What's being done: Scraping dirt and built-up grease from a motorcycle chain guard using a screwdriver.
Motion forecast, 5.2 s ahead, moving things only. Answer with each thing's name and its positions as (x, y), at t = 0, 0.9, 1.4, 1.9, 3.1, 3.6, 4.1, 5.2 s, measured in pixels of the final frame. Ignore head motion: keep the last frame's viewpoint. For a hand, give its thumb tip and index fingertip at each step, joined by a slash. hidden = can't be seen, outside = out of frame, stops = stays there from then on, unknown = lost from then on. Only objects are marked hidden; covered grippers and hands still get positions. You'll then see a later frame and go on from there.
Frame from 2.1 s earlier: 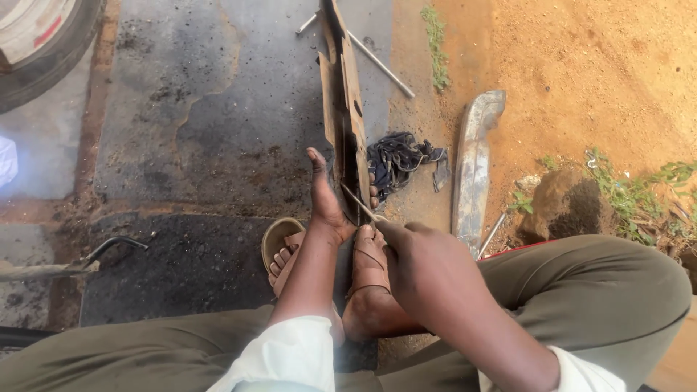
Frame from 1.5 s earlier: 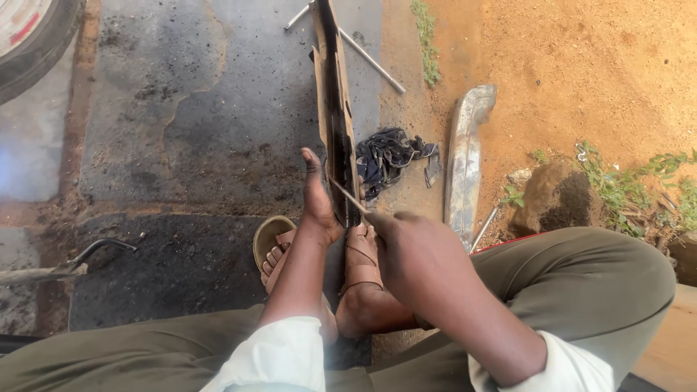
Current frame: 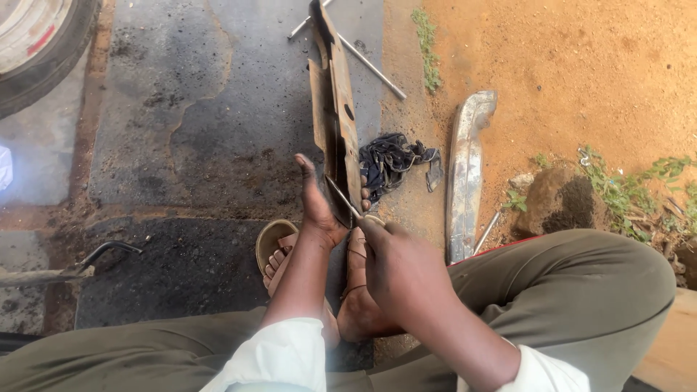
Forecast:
rusty metal chain guard: (335, 114) (343, 117) (348, 122) (349, 125) (361, 106) (351, 109) (341, 107) (362, 108)
green-handled screwdriver: (356, 213) (369, 217) hidden hidden (385, 234) (379, 204) (384, 224) (387, 254)
left hand: (289, 158)/(356, 160) (307, 157)/(360, 166) (327, 153)/(362, 153) (334, 151)/(363, 152) (380, 158)/(352, 154) (336, 150)/(369, 153) (311, 152)/(364, 153) (368, 154)/(353, 150)
right hand: (371, 249)/(363, 220) (382, 248)/(377, 233) (378, 223)/(379, 204) unknown

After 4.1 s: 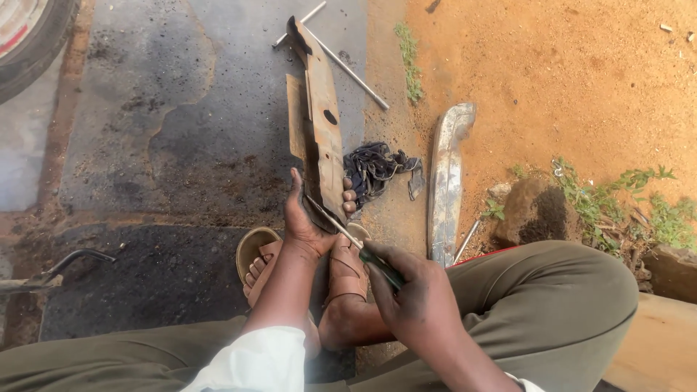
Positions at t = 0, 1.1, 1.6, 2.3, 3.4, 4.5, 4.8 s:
rusty metal chain guard: (319, 125) (341, 125) (339, 128) (329, 124) (331, 134) stops
green-handled screwdriver: (357, 243) (361, 272) (362, 192) (349, 179) (346, 165) (347, 157) (340, 148)
left hand: (289, 168)/(341, 170) (345, 171)/(332, 166) (335, 173)/(351, 166) (313, 175)/(345, 184) (319, 177)/(347, 186) (301, 174)/(343, 185) (297, 174)/(341, 184)
right hand: (370, 271)/(368, 246) (350, 307)/(364, 311) (372, 209)/(376, 210) (364, 181)/(363, 179) (359, 178)/(371, 182) (356, 166)/(360, 167) (348, 160)/(348, 153)

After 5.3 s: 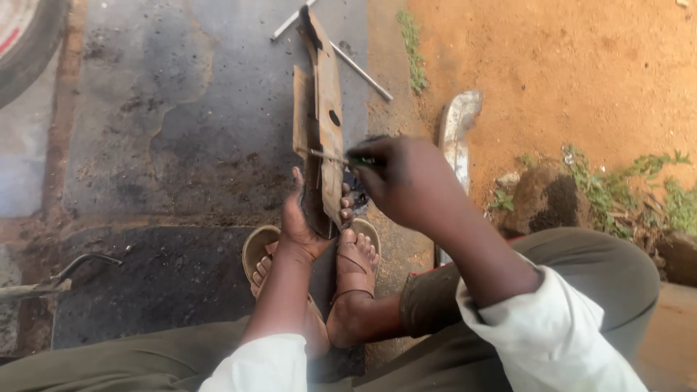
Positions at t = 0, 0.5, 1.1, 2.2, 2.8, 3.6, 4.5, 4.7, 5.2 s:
green-handled screwdriver: (348, 161) (339, 174) (331, 146) (319, 117) (343, 163) (342, 165) (343, 168) (341, 163) (337, 158)
right hand: (357, 168)/(352, 152) (355, 179)/(347, 160) (347, 161)/(341, 147) (333, 144)/(323, 126) (358, 175)/(349, 163) (352, 175)/(350, 170) (355, 179)/(351, 175) (354, 178)/(349, 164) (357, 176)/(346, 160)

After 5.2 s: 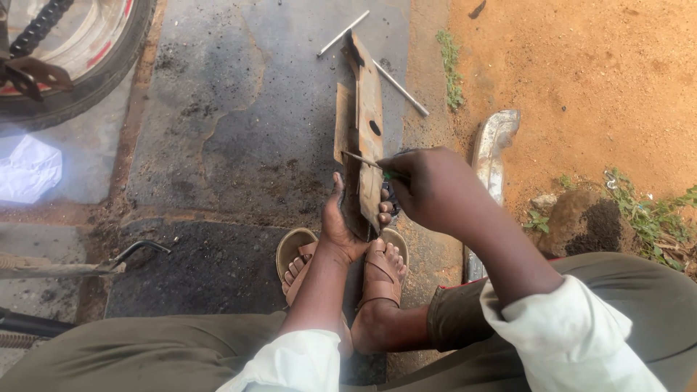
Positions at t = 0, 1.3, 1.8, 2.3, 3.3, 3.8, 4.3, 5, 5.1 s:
rusty metal chain guard: (362, 134) (354, 138) (350, 139) (351, 145) (351, 143) (355, 143) (360, 139) (365, 147) (375, 139)
green-handled screwdriver: (377, 164) (386, 155) (388, 150) (382, 161) (387, 157) (388, 165) (375, 151) (369, 124) (361, 159)
left hand: (330, 170)/(377, 173) (321, 176)/(373, 179) (322, 179)/(371, 181) (322, 181)/(372, 186) (318, 179)/(371, 183) (324, 180)/(376, 183) (325, 178)/(374, 181) (350, 183)/(383, 197) (361, 185)/(386, 206)
right hand: (395, 182)/(385, 167) (417, 167)/(394, 156) (417, 156)/(404, 148) (411, 163)/(396, 156) (412, 163)/(398, 155) (408, 171)/(394, 160) (390, 161)/(382, 152) (378, 130)/(371, 126) (379, 146)/(369, 145)

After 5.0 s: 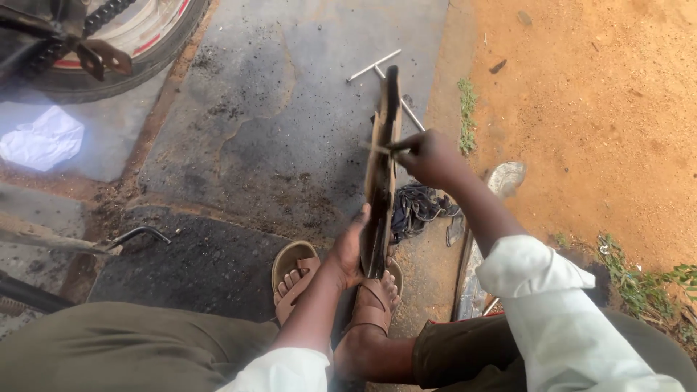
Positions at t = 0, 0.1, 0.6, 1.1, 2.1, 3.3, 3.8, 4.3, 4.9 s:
rusty metal chain guard: (381, 172) (392, 166) (397, 177) (280, 206) (207, 146) (196, 153) (199, 142) (188, 161) (191, 150)
green-handled screwdriver: (390, 151) (378, 182) (426, 145) (388, 172) (357, 189) (342, 197) (333, 189) (328, 191) (336, 194)
left hand: (362, 203)/(390, 222) (371, 207)/(391, 231) (383, 208)/(396, 220) (255, 169)/(260, 223) (157, 130)/(118, 98) (173, 160)/(139, 104) (148, 141)/(117, 104) (133, 144)/(97, 84) (125, 134)/(72, 71)
right hand: (399, 158)/(392, 153) (397, 173)/(387, 170) (430, 151)/(426, 147) (399, 174)/(395, 168) (363, 203)/(358, 187) (357, 218)/(350, 197) (341, 215)/(338, 195) (337, 204)/(333, 186) (343, 204)/(342, 189)

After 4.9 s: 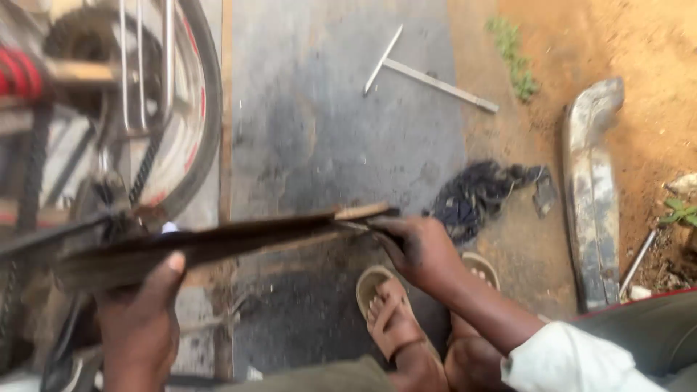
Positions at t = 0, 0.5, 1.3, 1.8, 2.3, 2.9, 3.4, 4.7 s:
rusty metal chain guard: (229, 242) (235, 248) (229, 233) (251, 245) (249, 241) (256, 242) (261, 249) (235, 258)
green-handled screwdriver: (368, 228) (395, 228) (319, 238) (338, 250) (334, 246) (318, 252) (315, 265) (412, 241)
left hand: (173, 258)/(126, 226) (167, 260)/(129, 230) (193, 257)/(141, 233) (188, 238)/(135, 226) (193, 241)/(137, 231) (190, 246)/(140, 224) (213, 283)/(179, 243) (168, 253)/(144, 214)
right hand: (378, 235)/(372, 220) (398, 221)/(392, 209) (356, 263)/(333, 233) (375, 273)/(344, 254) (364, 267)/(330, 255) (356, 280)/(321, 260) (344, 289)/(328, 262) (413, 232)/(413, 225)

